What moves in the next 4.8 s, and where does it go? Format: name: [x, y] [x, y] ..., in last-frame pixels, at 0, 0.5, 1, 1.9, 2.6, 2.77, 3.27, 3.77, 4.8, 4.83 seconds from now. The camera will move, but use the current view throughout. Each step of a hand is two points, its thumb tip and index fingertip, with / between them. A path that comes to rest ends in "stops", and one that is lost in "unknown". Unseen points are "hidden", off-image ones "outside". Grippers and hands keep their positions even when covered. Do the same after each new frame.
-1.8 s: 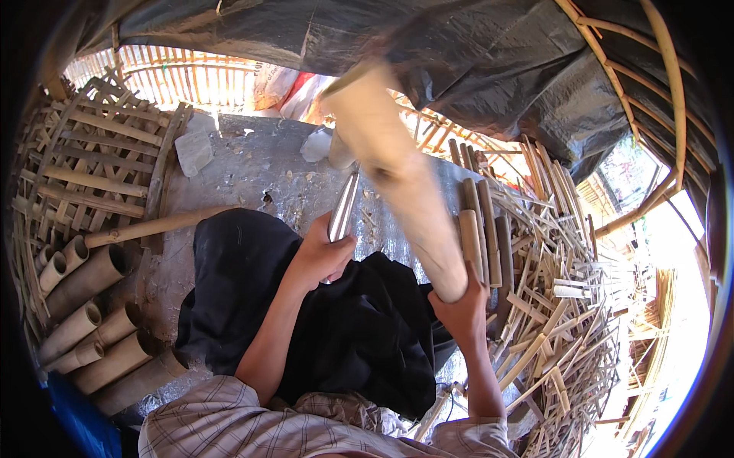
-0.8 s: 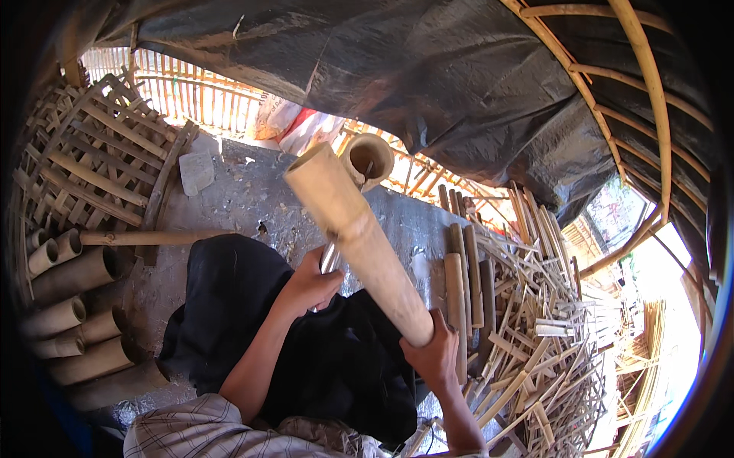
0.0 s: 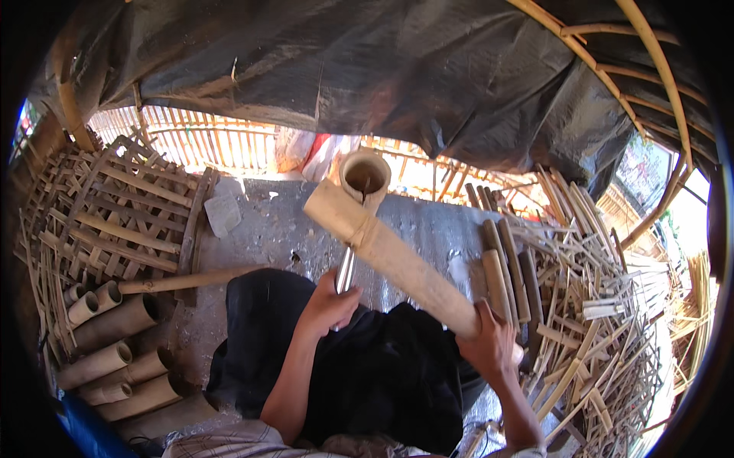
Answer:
narrow bamboo stick mallet: [411, 273] [409, 265] [413, 275] [396, 263] [415, 232] [468, 180] [463, 259] stops
metal-handled splitting knife: [347, 261] [360, 272] [352, 266] [348, 272] [340, 241] [346, 217] [387, 176] [420, 225] [376, 166] [381, 169]
wide hollow bamboo tube: [360, 183] [383, 185] [371, 190] [374, 187] [358, 212] [381, 184] [437, 191] [469, 238] [424, 210] [429, 214]
left hand: [362, 290]/[351, 286] [374, 294]/[362, 293] [364, 293]/[354, 289] [365, 291]/[354, 288] [357, 282]/[346, 276] [360, 258]/[350, 251] [369, 212]/[354, 189] [380, 231]/[383, 202] [334, 119]/[327, 130] [339, 118]/[333, 129]
right hand: [459, 333]/[472, 310] [467, 338]/[479, 315] [465, 336]/[476, 315] [464, 328]/[476, 308] [460, 289]/[473, 272] [453, 261]/[467, 252] [446, 262]/[444, 262] [447, 263]/[445, 264] stops

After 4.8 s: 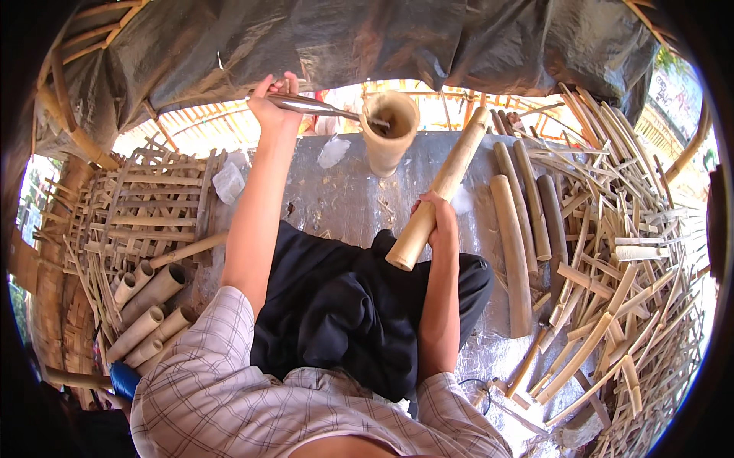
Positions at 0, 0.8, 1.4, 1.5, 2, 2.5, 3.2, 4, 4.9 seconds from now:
narrow bamboo stick mallet: [445, 184] [431, 191] [405, 194] [398, 195] [386, 215] [387, 217] [385, 218] [386, 218] [594, 71]
metal-handled splitting knife: [323, 109] [299, 89] [271, 77] [258, 84] [242, 106] [267, 100] [281, 102] [294, 105] [284, 107]
wide hollow bamboo tube: [388, 140] [364, 135] [342, 113] [328, 113] [315, 118] [329, 112] [337, 108] [347, 112] [308, 113]
left hand: [269, 78]/[265, 89] [237, 58]/[245, 75] [227, 82]/[230, 88] [221, 91]/[224, 96] [209, 119]/[215, 122] [225, 114]/[230, 120] [239, 132]/[245, 132] [256, 125]/[258, 130] [275, 120]/[272, 128]
right hand: [423, 194]/[423, 196] [413, 195]/[413, 199] [387, 213]/[385, 219] [384, 217]/[381, 221] [380, 227]/[375, 231] [379, 245]/[374, 233] [375, 237]/[372, 234] [373, 226]/[373, 230] [490, 152]/[505, 143]

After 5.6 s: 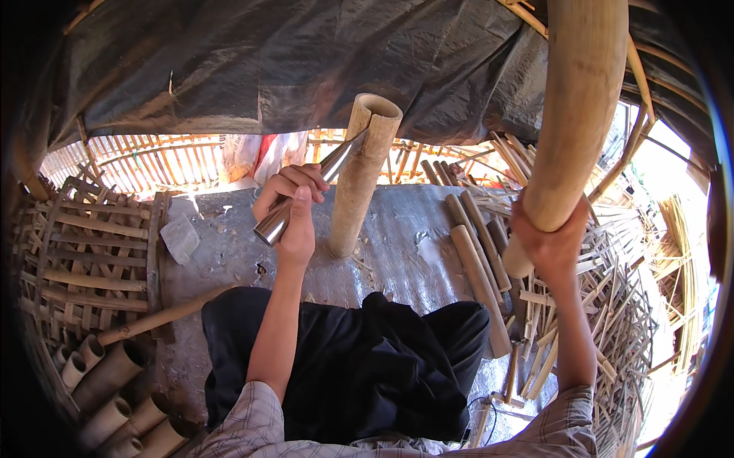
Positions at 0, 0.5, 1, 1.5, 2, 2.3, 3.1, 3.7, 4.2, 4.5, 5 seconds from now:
narrow bamboo stick mallet: [573, 126] [489, 115] [445, 194] [427, 199] [588, 108] [417, 190] [426, 204] [416, 201] [550, 159] [425, 216] [405, 225]
metal-handled splitting knife: [329, 169] [353, 178] [365, 184] [342, 182] [291, 169] [318, 175] [334, 184] [329, 182] [371, 192] [342, 195] [326, 196]
wide hollow bamboo tube: [360, 177] [385, 183] [390, 197] [371, 192] [333, 174] [351, 185] [369, 190] [361, 190] [405, 186] [382, 190] [365, 177]
left hand: [314, 189]/[308, 199] [326, 205]/[320, 224] [343, 201]/[328, 227] [318, 196]/[309, 221] [266, 188]/[266, 214] [298, 194]/[290, 218] [307, 201]/[303, 222] [304, 197]/[299, 220] [325, 203]/[316, 226] [319, 202]/[312, 224] [302, 198]/[297, 218]
right hand: [507, 219]/[529, 177] [516, 218]/[531, 179] [490, 273]/[497, 232] [471, 269]/[481, 232] [536, 177]/[550, 141] [471, 265]/[477, 221] [479, 284]/[484, 243] [464, 275]/[471, 238] [476, 238]/[496, 193] [462, 288]/[469, 255] [442, 275]/[453, 242]

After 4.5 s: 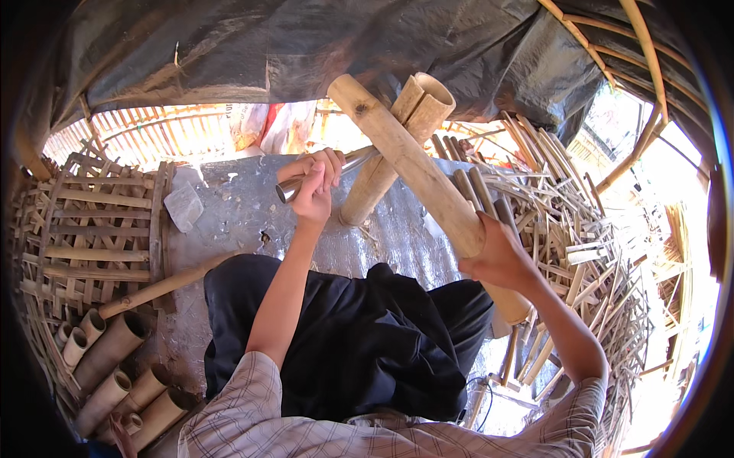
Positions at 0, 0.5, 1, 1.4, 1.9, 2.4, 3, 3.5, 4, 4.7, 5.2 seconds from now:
narrow bamboo stick mallet: [430, 187] [409, 195] [504, 133] [405, 205] [428, 159] [428, 151] [381, 205] [371, 211] [405, 159] [372, 180] [370, 204]
metal-handled splitting knife: [346, 161] [329, 163] [337, 164] [326, 169] [345, 176] [345, 184] [331, 189] [330, 194] [315, 198] [320, 200] [322, 196]
wide hollow bamboo tube: [388, 158] [367, 143] [376, 144] [373, 140] [379, 157] [385, 154] [382, 144] [388, 139] [369, 155] [382, 132] [379, 135]
left hand: [322, 168]/[315, 191] [305, 164]/[299, 185] [319, 166]/[315, 191] [304, 166]/[298, 189] [334, 175]/[324, 197] [328, 180]/[320, 201] [310, 184]/[304, 204] [302, 188]/[299, 207] [297, 188]/[292, 208] [308, 191]/[303, 208] [306, 185]/[302, 203]
right hand: [465, 262]/[473, 230] [445, 248]/[457, 216] [479, 199]/[494, 167] [436, 266]/[447, 229] [428, 233]/[441, 206] [444, 218]/[455, 192] [400, 245]/[409, 226] [377, 244]/[386, 231] [402, 198]/[411, 178] [383, 225]/[390, 215] [380, 246]/[391, 235]

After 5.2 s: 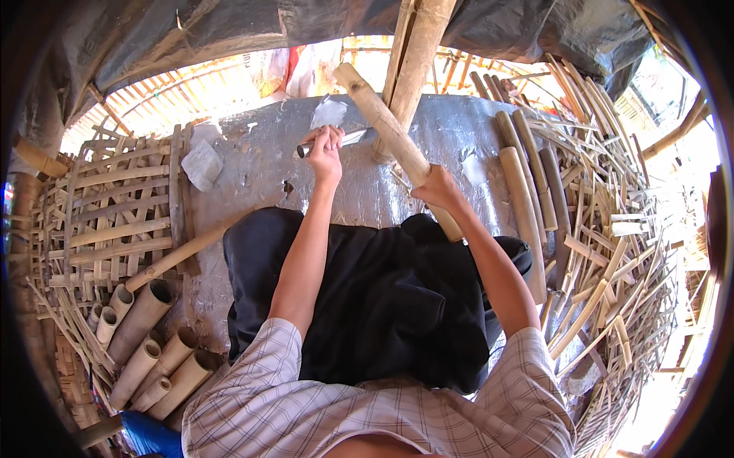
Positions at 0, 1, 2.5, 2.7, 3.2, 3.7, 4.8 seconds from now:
narrow bamboo stick mallet: [401, 147] [413, 134] [472, 151] [460, 158] [477, 131] [512, 146] [501, 127]
metal-handled splitting knife: [345, 140] [357, 149] [342, 158] [343, 156] [350, 177] [425, 132] [385, 161]
wide hollow bamboo tube: [409, 71] [427, 72] [495, 139] [495, 139] [495, 139] [503, 116] [463, 130]
left hand: [326, 129]/[323, 149] [342, 140]/[334, 159] [338, 139]/[325, 155] [334, 138]/[326, 153] [329, 147]/[333, 160] [461, 131]/[451, 128] [425, 162]/[420, 141]
right hand: [412, 192]/[425, 180] [429, 176]/[438, 163] [476, 172]/[483, 161] [461, 187]/[476, 178] [471, 167]/[479, 165] [495, 144]/[490, 146] [478, 140]/[475, 140]

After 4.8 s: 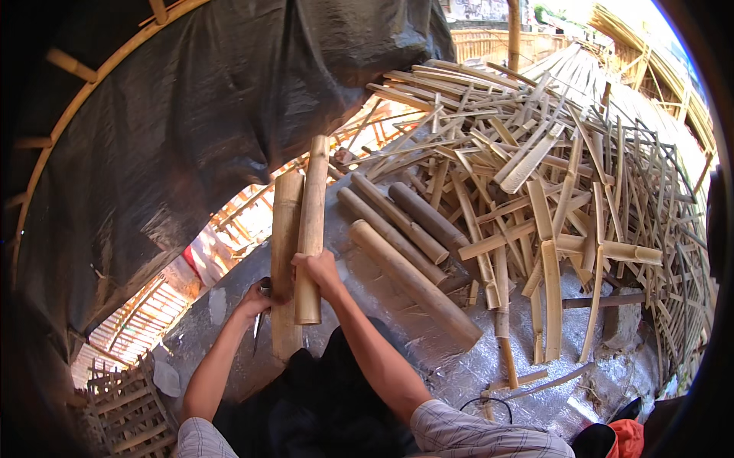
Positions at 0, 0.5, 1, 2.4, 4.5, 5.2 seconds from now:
narrow bamboo stick mallet: [311, 227] [246, 265] [278, 281] [264, 299] [271, 302] [270, 303]
metal-handled splitting knife: [258, 321] [242, 338] [240, 334] [234, 336] [207, 370] [174, 362]
wide hollow bamboo tube: [286, 258] [241, 297] [228, 282] [223, 295] stops
left hand: [285, 301]/[280, 283] [271, 347]/[249, 317] [261, 338]/[237, 312] [258, 348]/[239, 318] [188, 393]/[202, 391] [208, 397]/[191, 367]
right hand: [296, 259]/[300, 257] [269, 321]/[269, 311] [296, 319]/[300, 310] [275, 349]/[272, 331] [267, 340]/[271, 331] [268, 338]/[271, 331]

